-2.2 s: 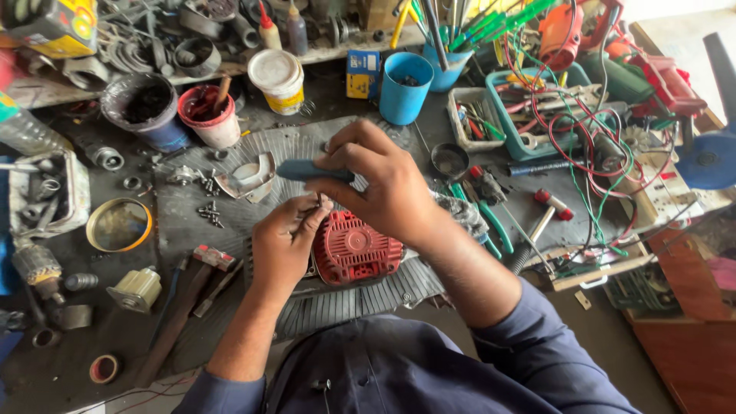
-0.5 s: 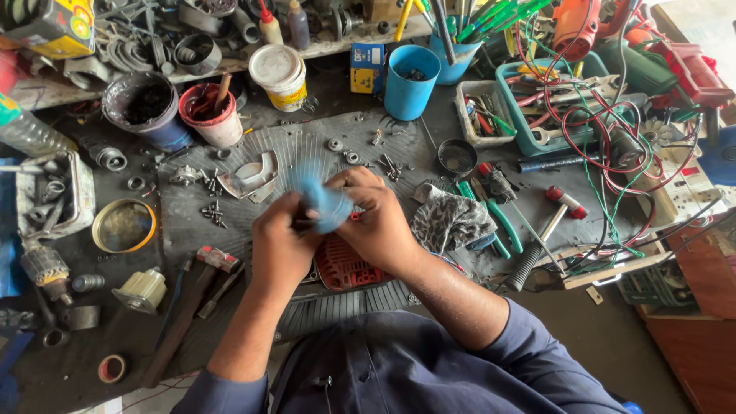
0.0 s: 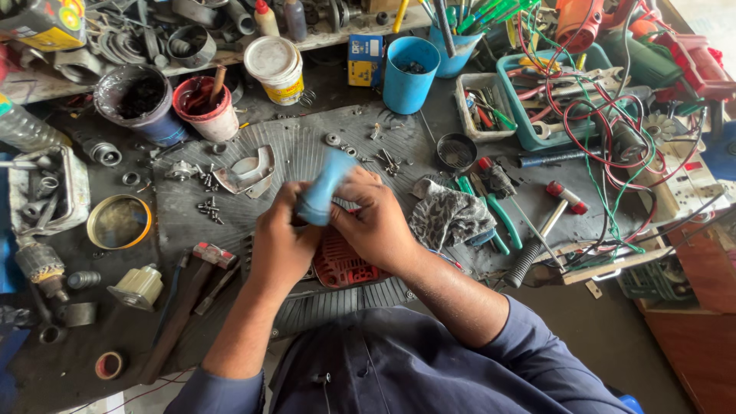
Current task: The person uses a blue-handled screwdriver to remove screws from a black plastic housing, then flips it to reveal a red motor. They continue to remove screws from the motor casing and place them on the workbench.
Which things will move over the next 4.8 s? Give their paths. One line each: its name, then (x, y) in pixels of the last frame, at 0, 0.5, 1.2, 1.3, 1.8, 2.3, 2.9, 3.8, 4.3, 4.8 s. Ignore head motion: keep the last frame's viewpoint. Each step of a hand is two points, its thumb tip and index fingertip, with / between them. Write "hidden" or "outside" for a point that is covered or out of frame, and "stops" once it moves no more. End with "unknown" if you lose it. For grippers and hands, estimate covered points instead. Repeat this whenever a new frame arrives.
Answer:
blue T-handle screwdriver: (324, 190) (320, 199) (497, 162) (504, 155) (417, 210) (404, 219) (403, 219) (402, 219) (402, 219) (472, 185)
red motor with black housing: (340, 251) (341, 252) (349, 248) (350, 248) (346, 256) (341, 267) (338, 270) (341, 265) (341, 268) (348, 251)
left hand: (319, 212)/(312, 197) (321, 228)/(319, 193) (319, 217)/(316, 206) (319, 218)/(315, 208) (313, 228)/(307, 212) (311, 236)/(306, 212) (306, 234)/(303, 213) (315, 232)/(313, 239) (311, 237)/(313, 239) (312, 222)/(318, 211)
right hand: (315, 209)/(317, 194) (316, 216)/(313, 204) (462, 171)/(460, 156) (475, 166)/(470, 153) (418, 223)/(419, 220) (408, 231)/(411, 224) (407, 232)/(409, 226) (406, 231)/(409, 226) (406, 228)/(410, 224) (459, 193)/(453, 191)

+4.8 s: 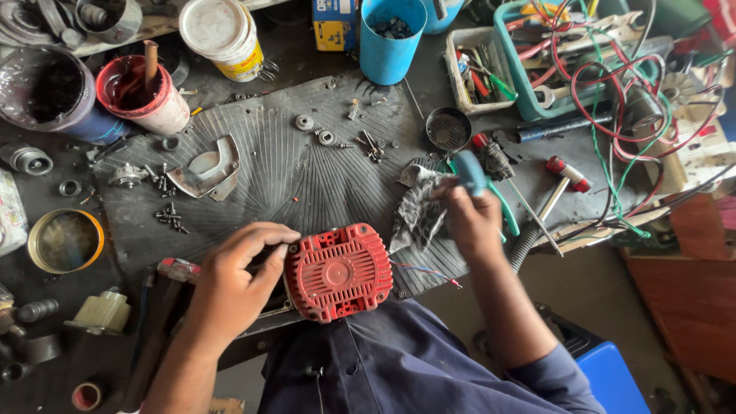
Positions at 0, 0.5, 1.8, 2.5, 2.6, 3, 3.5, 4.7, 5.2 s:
blue T-handle screwdriver: (467, 175) (350, 215) (332, 209) (330, 206) (321, 200) (316, 210) (283, 227) (283, 212) (306, 215)
red motor with black housing: (330, 275) (333, 268) (325, 266) (322, 267) (323, 266) (321, 268) (318, 273) (339, 260) (336, 264)
right hand: (453, 186)/(445, 181) (322, 235)/(321, 218) (320, 227)/(323, 215) (304, 229)/(306, 213) (301, 225)/(301, 208) (313, 234)/(294, 228) (267, 260)/(297, 203) (244, 299)/(244, 146) (300, 297)/(233, 180)

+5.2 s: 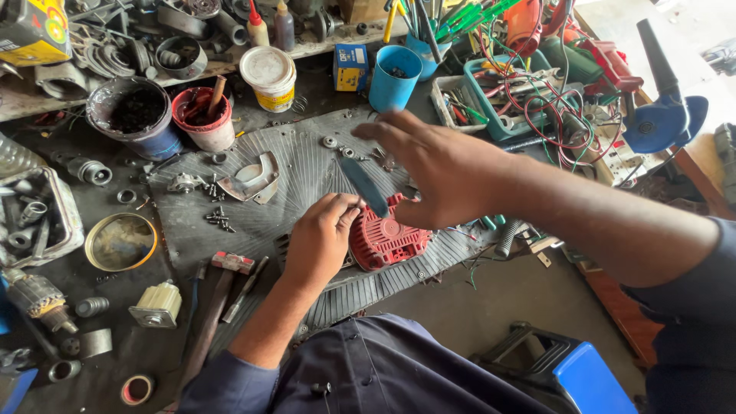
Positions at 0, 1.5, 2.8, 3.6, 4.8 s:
blue T-handle screwdriver: (363, 187) (354, 182) (263, 203) (264, 235) (330, 272)
left hand: (357, 210)/(355, 201) (362, 195)/(349, 184) (309, 192)/(312, 191) (304, 231)/(303, 225) (367, 270)/(360, 262)
right hand: (395, 210)/(355, 130) (373, 226)/(364, 202) (356, 206)/(348, 194) (367, 169)/(363, 162) (386, 164)/(382, 154)

